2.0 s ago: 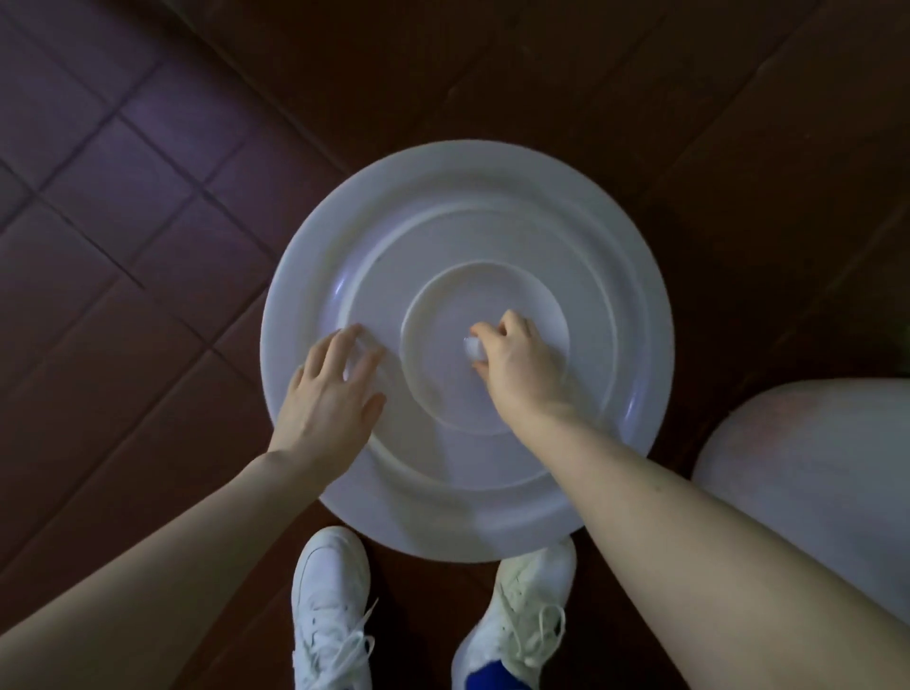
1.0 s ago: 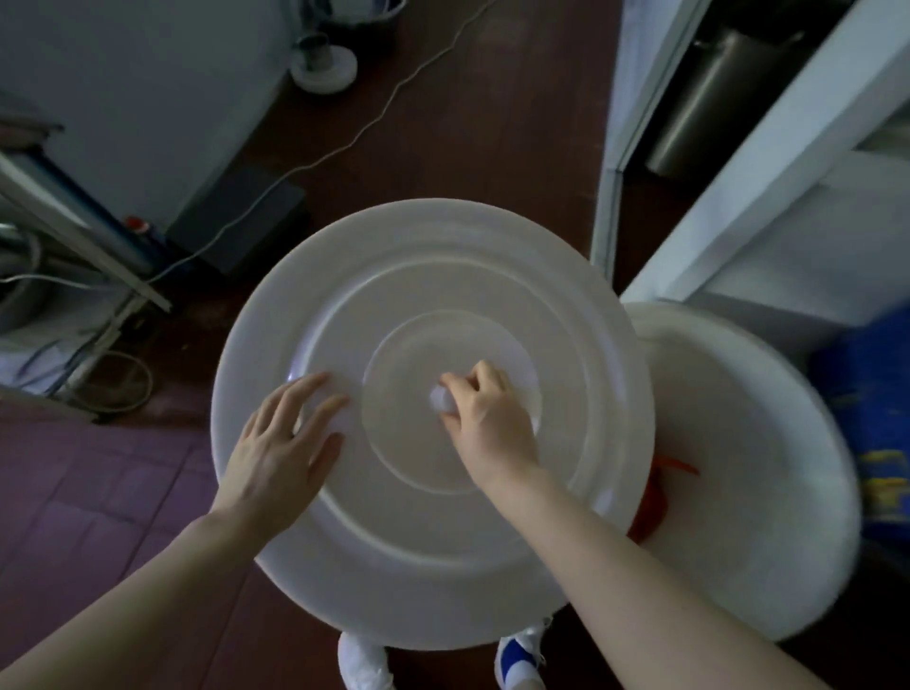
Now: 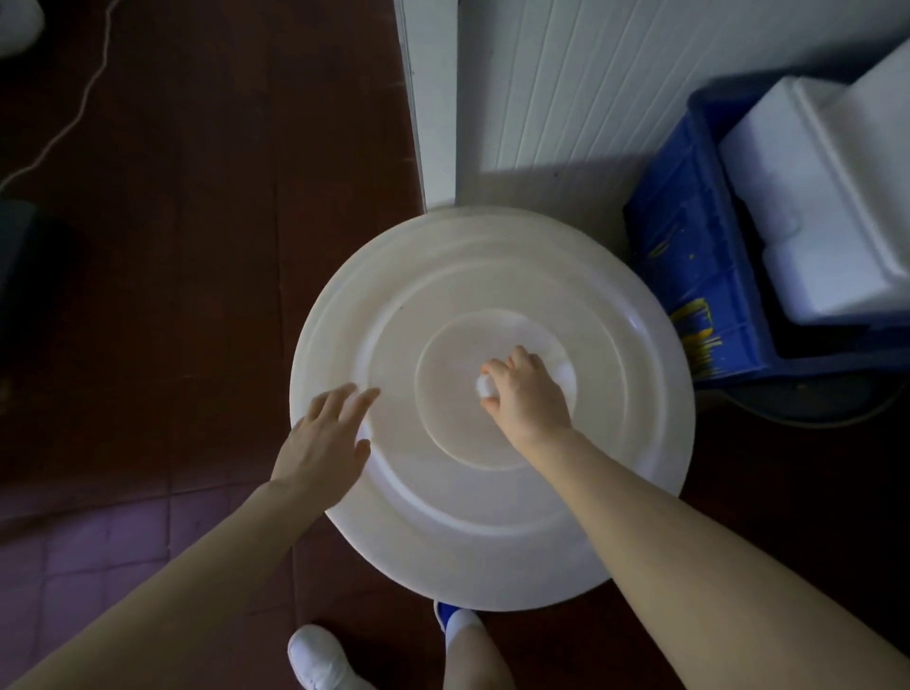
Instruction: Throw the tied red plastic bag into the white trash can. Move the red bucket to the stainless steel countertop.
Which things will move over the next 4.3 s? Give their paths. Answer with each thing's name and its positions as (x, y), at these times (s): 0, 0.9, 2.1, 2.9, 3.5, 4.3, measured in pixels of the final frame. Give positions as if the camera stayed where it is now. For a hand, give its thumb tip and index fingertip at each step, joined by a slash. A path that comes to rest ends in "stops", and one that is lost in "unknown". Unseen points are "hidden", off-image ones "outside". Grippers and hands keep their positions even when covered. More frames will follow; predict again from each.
left hand: (367, 437)/(373, 383) (249, 461)/(247, 409) unknown
right hand: (486, 395)/(490, 371) (351, 395)/(349, 358) unknown

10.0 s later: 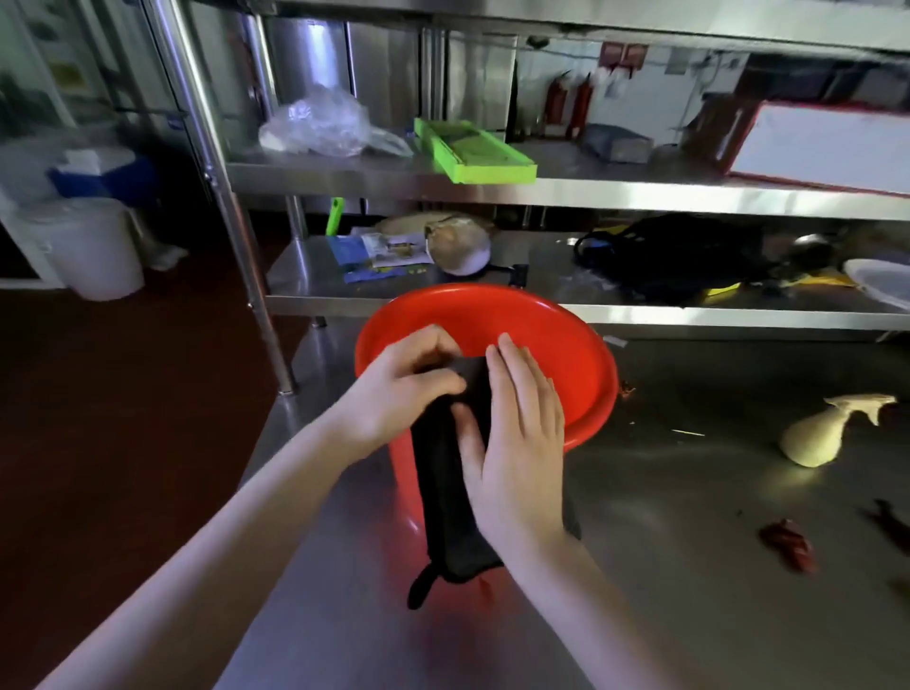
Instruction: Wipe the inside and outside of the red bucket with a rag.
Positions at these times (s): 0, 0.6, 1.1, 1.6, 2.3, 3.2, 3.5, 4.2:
red plastic bucket: (486, 384) (478, 393) (480, 394) (466, 400) (456, 402) (445, 397) (447, 407) (440, 404)
dark blue rag: (462, 484) (496, 463) (515, 471) (564, 417) (554, 413) (514, 452) (557, 401) (549, 403)
left hand: (461, 381)/(461, 376) (426, 394)/(414, 429) (456, 439)/(418, 432) (449, 446)/(433, 437) (424, 439)/(404, 432) (453, 454)/(436, 440) (397, 432)/(393, 434) (387, 435)/(379, 426)
right hand: (464, 403)/(493, 353) (490, 420)/(511, 443) (526, 410)/(529, 446) (568, 379)/(571, 411) (563, 378)/(567, 408) (512, 406)/(517, 435) (563, 365)/(556, 387) (551, 370)/(545, 391)

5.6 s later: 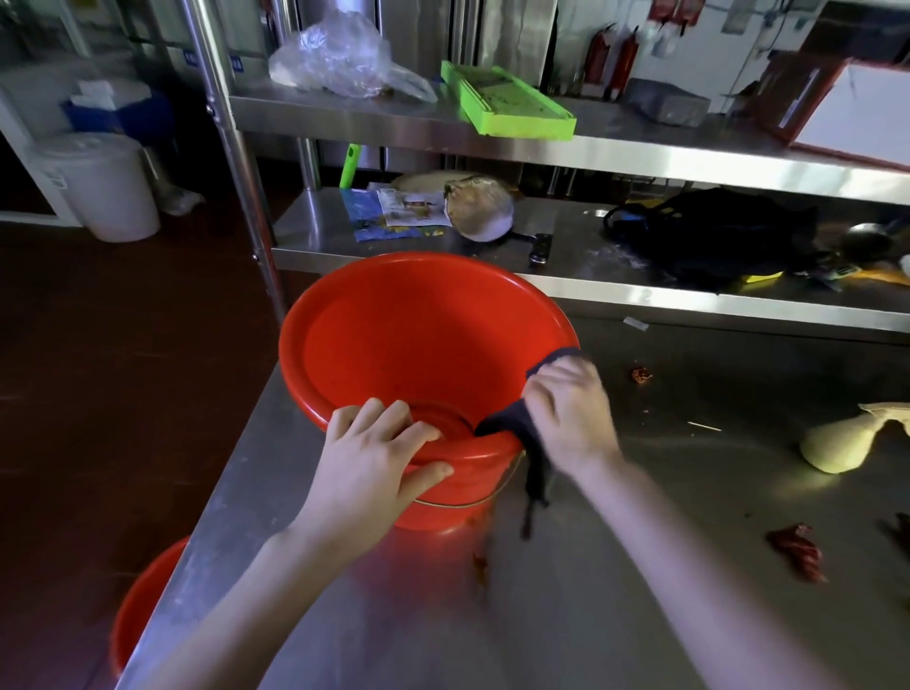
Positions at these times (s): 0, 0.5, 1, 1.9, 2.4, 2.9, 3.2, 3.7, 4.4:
red plastic bucket: (431, 381) (447, 387) (457, 388) (454, 387) (454, 387) (441, 389) (446, 395) (439, 395) (420, 421)
dark blue rag: (533, 413) (572, 390) (567, 415) (568, 398) (564, 405) (528, 446) (556, 410) (551, 414) (498, 553)
left hand: (449, 461)/(430, 444) (374, 424)/(375, 410) (433, 461)/(437, 435) (403, 437)/(393, 424) (390, 443)/(392, 408) (418, 467)/(391, 442) (382, 459)/(375, 428) (374, 465)/(373, 423) (302, 462)/(273, 392)
right hand: (537, 377)/(533, 408) (576, 353)/(572, 379) (571, 380)/(572, 409) (576, 368)/(581, 401) (559, 376)/(567, 406) (510, 408)/(521, 440) (558, 377)/(564, 416) (545, 384)/(544, 405) (362, 602)/(399, 566)

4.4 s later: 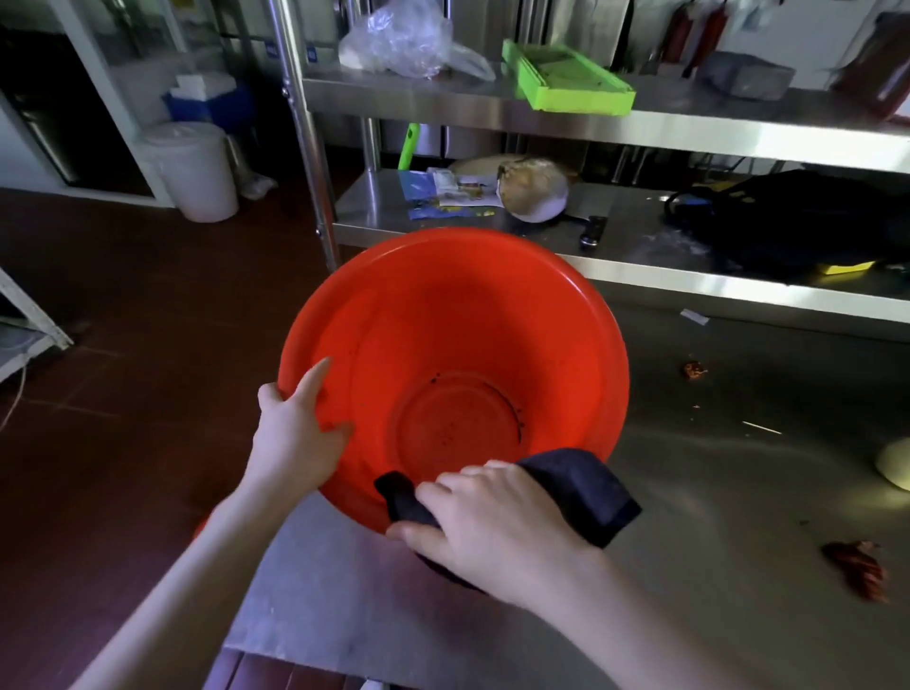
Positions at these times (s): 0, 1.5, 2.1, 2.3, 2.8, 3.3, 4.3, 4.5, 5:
red plastic bucket: (455, 381) (452, 380) (436, 371) (431, 372) (414, 379) (408, 380) (444, 367) (434, 366) (427, 365)
dark blue rag: (519, 505) (458, 432) (455, 412) (406, 478) (426, 429) (434, 396) (453, 436) (464, 403) (445, 399)
left hand: (348, 410)/(326, 346) (370, 476)/(343, 452) (369, 478)/(337, 452) (359, 473)/(335, 451) (351, 469)/(335, 449) (359, 466)/(335, 444) (380, 485)/(367, 463) (375, 481)/(367, 457) (373, 470)/(363, 453)
right hand: (390, 527)/(427, 508) (430, 423)/(441, 397) (422, 399)/(436, 379) (373, 473)/(383, 435) (399, 417)/(406, 392) (409, 384)/(417, 365) (422, 423)/(432, 397) (430, 392)/(444, 373) (414, 387)/(429, 369)

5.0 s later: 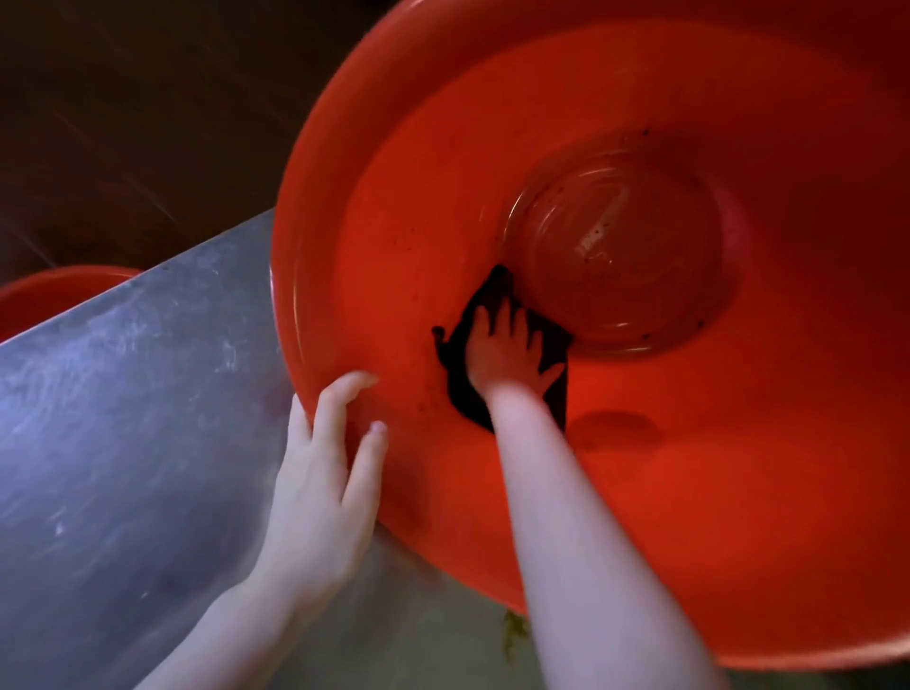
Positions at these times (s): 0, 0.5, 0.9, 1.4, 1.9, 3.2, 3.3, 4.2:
red plastic bucket: (619, 313) (643, 319) (627, 325) (629, 316) (625, 326) (602, 317) (603, 315) (632, 328)
dark blue rag: (506, 356) (556, 389) (453, 454) (480, 396) (503, 353) (434, 444) (440, 432) (503, 422)
left hand: (384, 421)/(388, 383) (359, 407)/(364, 352) (377, 471)/(378, 444) (393, 458)/(387, 434) (331, 361)/(337, 296) (347, 415)/(364, 406) (349, 411)/(366, 403) (376, 461)/(396, 409)
right hand: (480, 311)/(506, 298) (514, 349)/(534, 325) (402, 416)/(437, 360) (447, 352)/(471, 316) (484, 312)/(510, 296) (392, 399)/(434, 349) (397, 387)/(434, 342) (458, 389)/(486, 346)

